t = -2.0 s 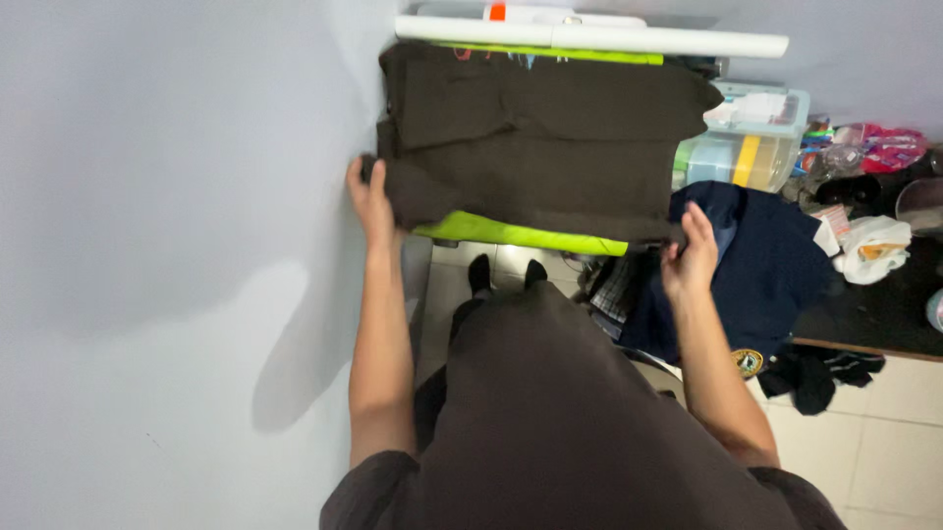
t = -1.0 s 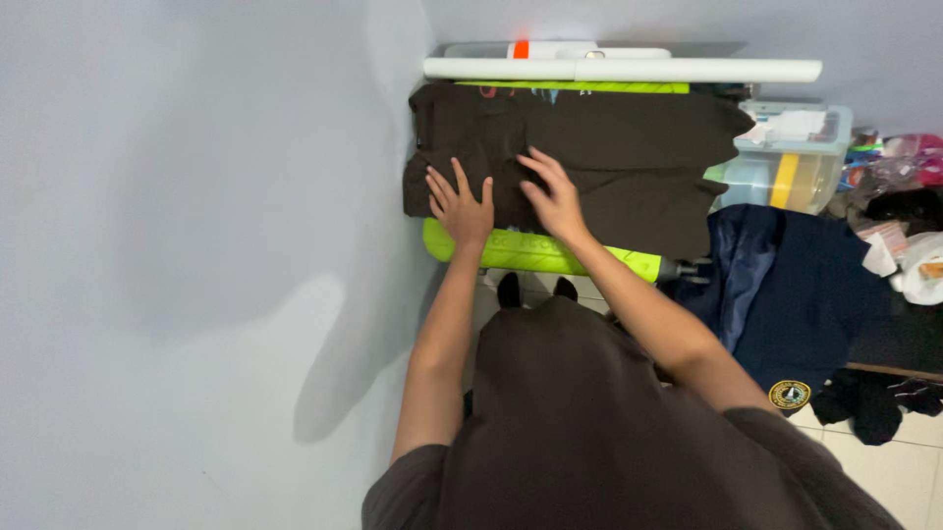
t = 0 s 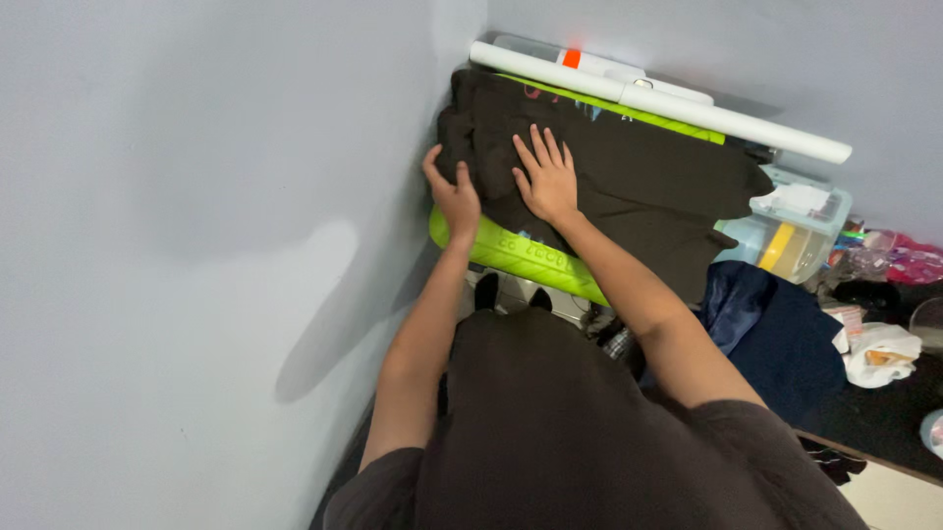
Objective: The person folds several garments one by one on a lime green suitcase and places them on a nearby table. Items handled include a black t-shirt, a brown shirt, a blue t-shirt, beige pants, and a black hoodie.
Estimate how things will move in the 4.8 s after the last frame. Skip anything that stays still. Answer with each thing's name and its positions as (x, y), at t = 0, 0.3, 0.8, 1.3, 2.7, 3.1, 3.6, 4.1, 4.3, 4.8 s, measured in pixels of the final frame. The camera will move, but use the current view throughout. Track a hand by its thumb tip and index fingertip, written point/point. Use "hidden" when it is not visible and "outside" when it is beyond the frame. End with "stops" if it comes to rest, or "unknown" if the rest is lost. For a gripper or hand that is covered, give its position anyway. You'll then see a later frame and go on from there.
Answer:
black t-shirt with car print: (597, 177) (632, 203) (559, 225) (542, 243) (566, 187) (576, 191) (711, 345) (749, 451) (772, 474) (847, 416)
left hand: (461, 162)/(441, 144) (550, 199)/(545, 166) (595, 331)/(608, 316) (602, 340)/(608, 307) (584, 148)/(578, 123) (590, 152)/(582, 146) (815, 394)/(851, 320) outside/(940, 507) outside/(903, 498) (783, 406)/(826, 362)
right hand: (519, 172)/(520, 138) (526, 195)/(519, 174) (560, 269)/(546, 250) (583, 282)/(567, 263) (669, 262)/(653, 264) (701, 264)/(683, 246) (884, 523)/(866, 439) outside outside outside

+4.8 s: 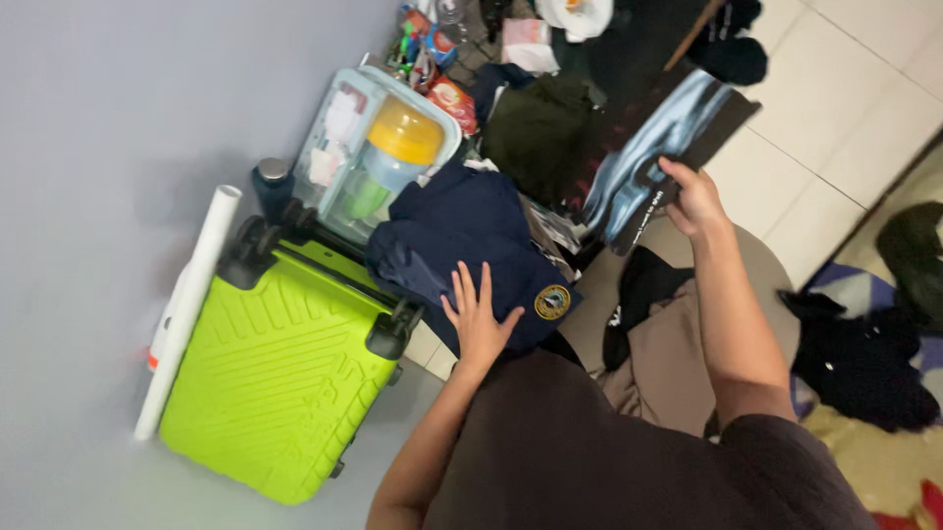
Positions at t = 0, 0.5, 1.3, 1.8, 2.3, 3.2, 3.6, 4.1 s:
black t-shirt with car print: (648, 155) (576, 142) (586, 137) stops
brown pinstriped shirt: (666, 361) (666, 361) (666, 361) (666, 361) (666, 361) (890, 446) (725, 460) (724, 490)
left hand: (523, 310)/(485, 264) (521, 315)/(481, 268) (530, 340)/(518, 303) (671, 475)/(680, 461) (726, 487)/(727, 479) (739, 475)/(742, 437) (747, 496)/(751, 455) (774, 496)/(787, 472)
right hand: (666, 162)/(662, 152) (606, 146)/(609, 140) (616, 308)/(610, 310) (682, 501)/(671, 491) (768, 528)/(756, 516) (826, 472)/(807, 472) outside (755, 529)/(806, 487)

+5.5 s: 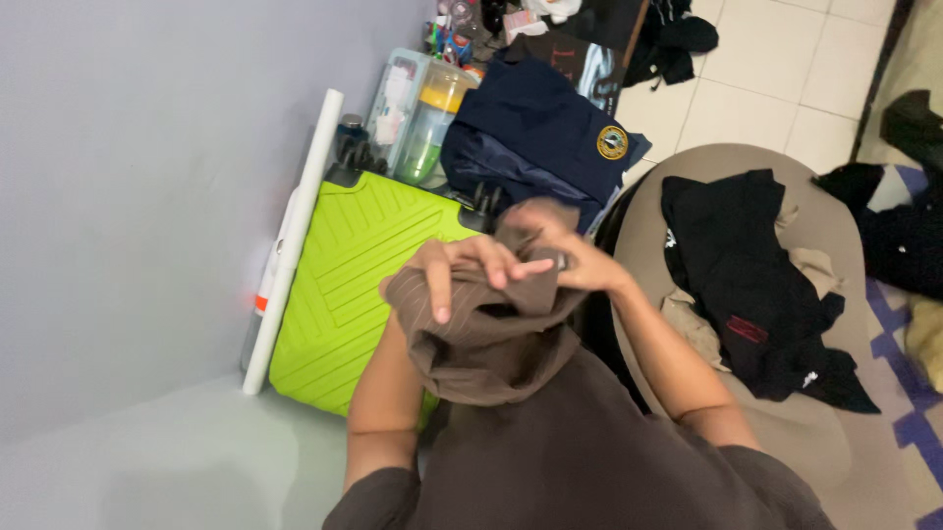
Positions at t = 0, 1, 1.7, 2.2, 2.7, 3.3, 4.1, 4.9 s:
brown pinstriped shirt: (486, 324) (446, 352) (388, 439) (401, 382) (413, 396) (408, 380) (394, 435) (434, 480)
left hand: (381, 282)/(438, 321) (382, 379)/(354, 354) outside/(256, 506) outside/(265, 527) outside/(266, 528) outside outside outside
right hand: (543, 274)/(531, 226) (367, 347)/(364, 357) (449, 349)/(436, 349) (384, 279)/(383, 274) (451, 296)/(441, 280) (433, 239)/(438, 242) (549, 272)/(540, 293) (553, 349)/(551, 352)

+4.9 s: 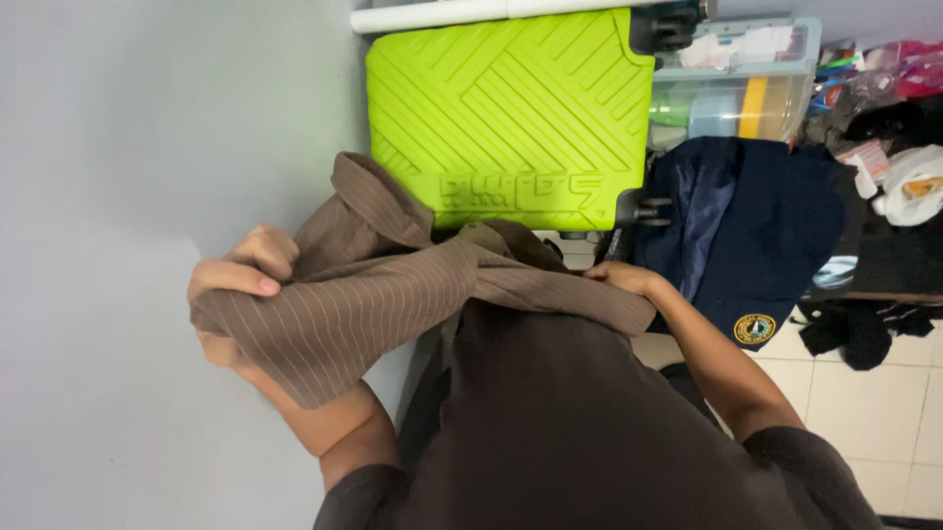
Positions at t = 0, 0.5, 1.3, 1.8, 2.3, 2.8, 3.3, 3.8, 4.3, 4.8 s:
brown pinstriped shirt: (427, 280) (406, 270) (403, 257) (410, 248) (480, 224) (542, 234) (539, 241) (561, 191) (530, 109) (521, 135)
left hand: (235, 326)/(267, 290) (117, 358)/(184, 344) (135, 350)/(145, 342) (157, 275)/(143, 288) (203, 251)/(203, 259) (334, 281)/(338, 229) (313, 240)/(316, 239) (314, 153)/(345, 130) (302, 19)/outside (303, 85)/(321, 94)
right hand: (588, 289)/(581, 286) (693, 193)/(687, 205) (698, 202)/(614, 177) (653, 180)/(645, 164) (847, 147)/(856, 121) (897, 106)/(908, 104) (915, 169)/(925, 168) (908, 63)/(898, 71) outside outside

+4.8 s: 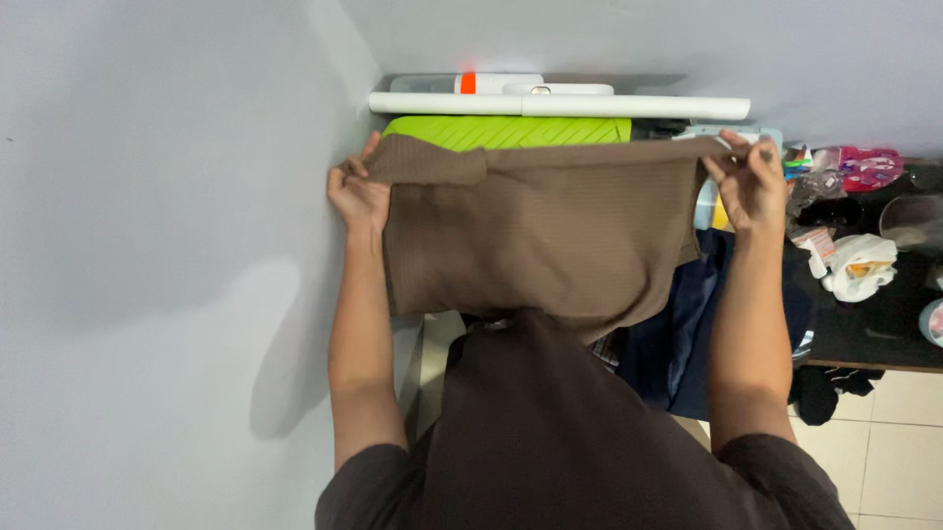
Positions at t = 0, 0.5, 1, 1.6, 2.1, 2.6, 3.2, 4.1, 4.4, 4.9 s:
brown pinstriped shirt: (538, 236) (535, 263) (533, 271) (528, 268) (525, 263) (517, 230) (528, 235) (531, 246) stops
left hand: (344, 164)/(359, 175) (373, 222)/(391, 227) (409, 242)/(393, 222) (410, 241)/(382, 203) (384, 211)/(372, 195) (382, 158)/(371, 134) (385, 172)/(372, 139) (434, 232)/(410, 198) (434, 239)/(409, 200) (410, 233)/(401, 206)
right hand: (759, 155)/(755, 158) (689, 228)/(686, 217) (655, 250)/(667, 216) (637, 234)/(640, 214) (654, 205)/(657, 200) (645, 159)/(657, 146) (481, 186)/(492, 193) (484, 279)/(472, 262) (493, 282)/(470, 250) (508, 217)/(501, 229)

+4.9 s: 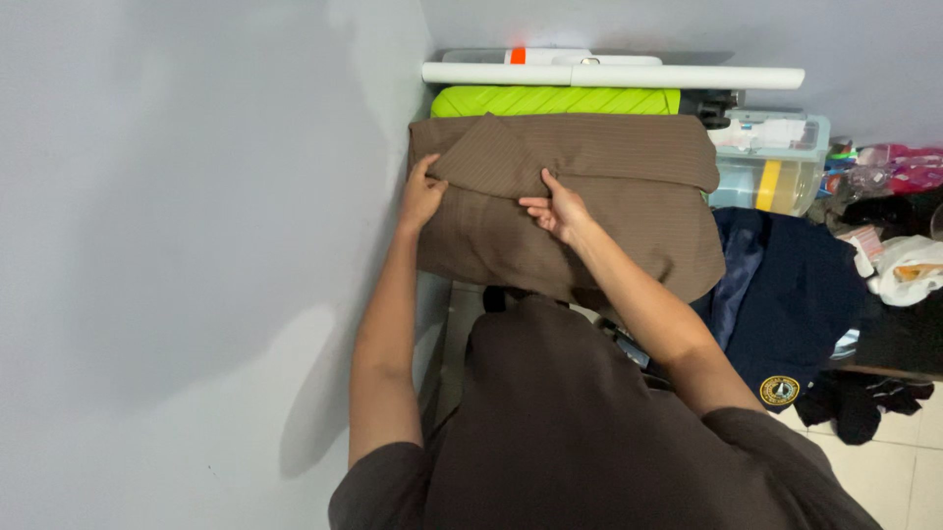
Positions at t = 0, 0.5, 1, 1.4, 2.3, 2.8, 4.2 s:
brown pinstriped shirt: (567, 203) (540, 181) (536, 199) (560, 216) (558, 226) (542, 203) (514, 187)
left hand: (443, 182)/(436, 153) (423, 281)/(403, 266) (441, 284)/(427, 287) (429, 296)/(431, 297) (418, 285)/(380, 261) (378, 246)/(369, 216) (342, 233)/(327, 205)
right hand: (548, 171)/(539, 184) (665, 280)/(650, 287) (629, 302)/(630, 296) (661, 312)/(663, 318) (716, 317)/(718, 313) (688, 320)/(694, 296) (725, 279)/(719, 274)

